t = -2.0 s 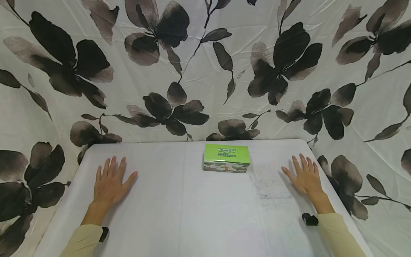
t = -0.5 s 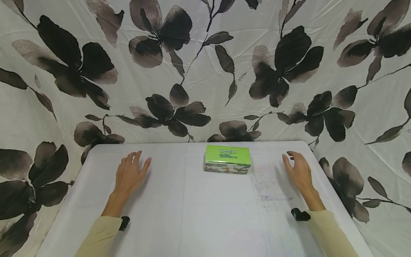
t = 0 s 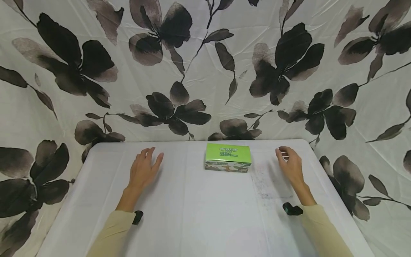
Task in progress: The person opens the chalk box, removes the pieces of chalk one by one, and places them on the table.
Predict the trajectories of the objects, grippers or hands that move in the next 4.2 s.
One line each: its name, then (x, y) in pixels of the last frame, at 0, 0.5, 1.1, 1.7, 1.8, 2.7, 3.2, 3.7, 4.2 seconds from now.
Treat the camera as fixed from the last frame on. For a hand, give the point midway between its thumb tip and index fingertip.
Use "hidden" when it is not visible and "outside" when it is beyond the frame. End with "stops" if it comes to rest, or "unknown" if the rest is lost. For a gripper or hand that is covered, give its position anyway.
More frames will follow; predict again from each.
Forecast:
green-lidded chalk box: (228, 158) (228, 158) (228, 158) (226, 158) (225, 159) (212, 165) (210, 169) (209, 175) (208, 179)
left hand: (153, 151) (166, 151) (181, 151) (188, 151) (188, 151) (186, 155) (183, 160) (181, 166) (180, 170)
right hand: (271, 148) (260, 147) (247, 147) (238, 148) (237, 148) (225, 152) (224, 156) (223, 162) (223, 166)

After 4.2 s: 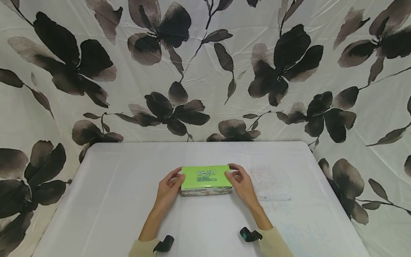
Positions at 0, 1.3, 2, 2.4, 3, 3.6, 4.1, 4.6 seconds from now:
left hand: (178, 171) (182, 180) stops
right hand: (222, 168) (202, 180) (203, 177) (211, 169) (223, 163) (220, 158) (221, 162) (222, 169)

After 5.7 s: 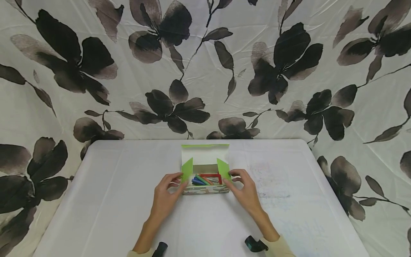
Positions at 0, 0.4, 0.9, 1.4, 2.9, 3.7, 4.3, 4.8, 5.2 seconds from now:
red chalk stick: (209, 176) (209, 176) (209, 176) (209, 176) (209, 176) (207, 176) (214, 169) (237, 158) (253, 155)
left hand: (180, 178) (174, 180) (172, 185) (176, 187) (193, 185) stops
right hand: (220, 176) (227, 177) (229, 181) (224, 186) (201, 172) (201, 178) (207, 167) (230, 155) (247, 152)

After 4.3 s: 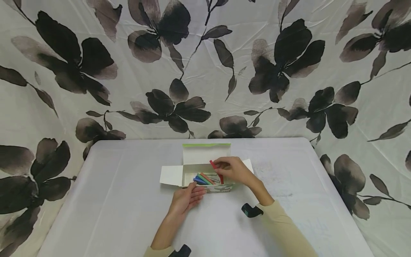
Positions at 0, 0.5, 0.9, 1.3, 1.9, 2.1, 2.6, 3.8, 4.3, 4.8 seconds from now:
red chalk stick: (215, 168) (238, 157) (255, 154) (265, 161) (264, 171) stops
right hand: (208, 167) (231, 154) (248, 151) (258, 158) (258, 168) (257, 169) (257, 162) (211, 165) (199, 175) (198, 177)

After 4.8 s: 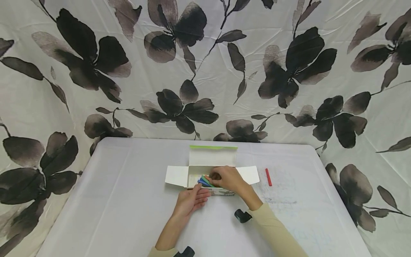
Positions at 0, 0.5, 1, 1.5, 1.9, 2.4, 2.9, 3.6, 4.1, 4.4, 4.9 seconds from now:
orange chalk stick: (211, 180) (211, 179) (210, 178) (224, 169) (244, 161) (264, 159) (276, 169) (279, 177) stops
right hand: (204, 179) (203, 181) (203, 180) (216, 166) (236, 158) (258, 156) (269, 166) (271, 175) (270, 173) (268, 166) (253, 156)

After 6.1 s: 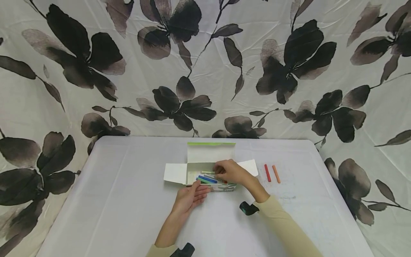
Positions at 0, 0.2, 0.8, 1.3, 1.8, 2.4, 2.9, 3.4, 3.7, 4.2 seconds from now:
light gray chalk stick: (212, 177) (212, 177) (211, 177) (210, 178) (215, 168) (241, 158) (263, 154) (278, 161) (284, 167) (284, 173)
right hand: (208, 173) (207, 175) (207, 177) (207, 179) (211, 170) (234, 158) (257, 154) (271, 161) (276, 166) (277, 172)

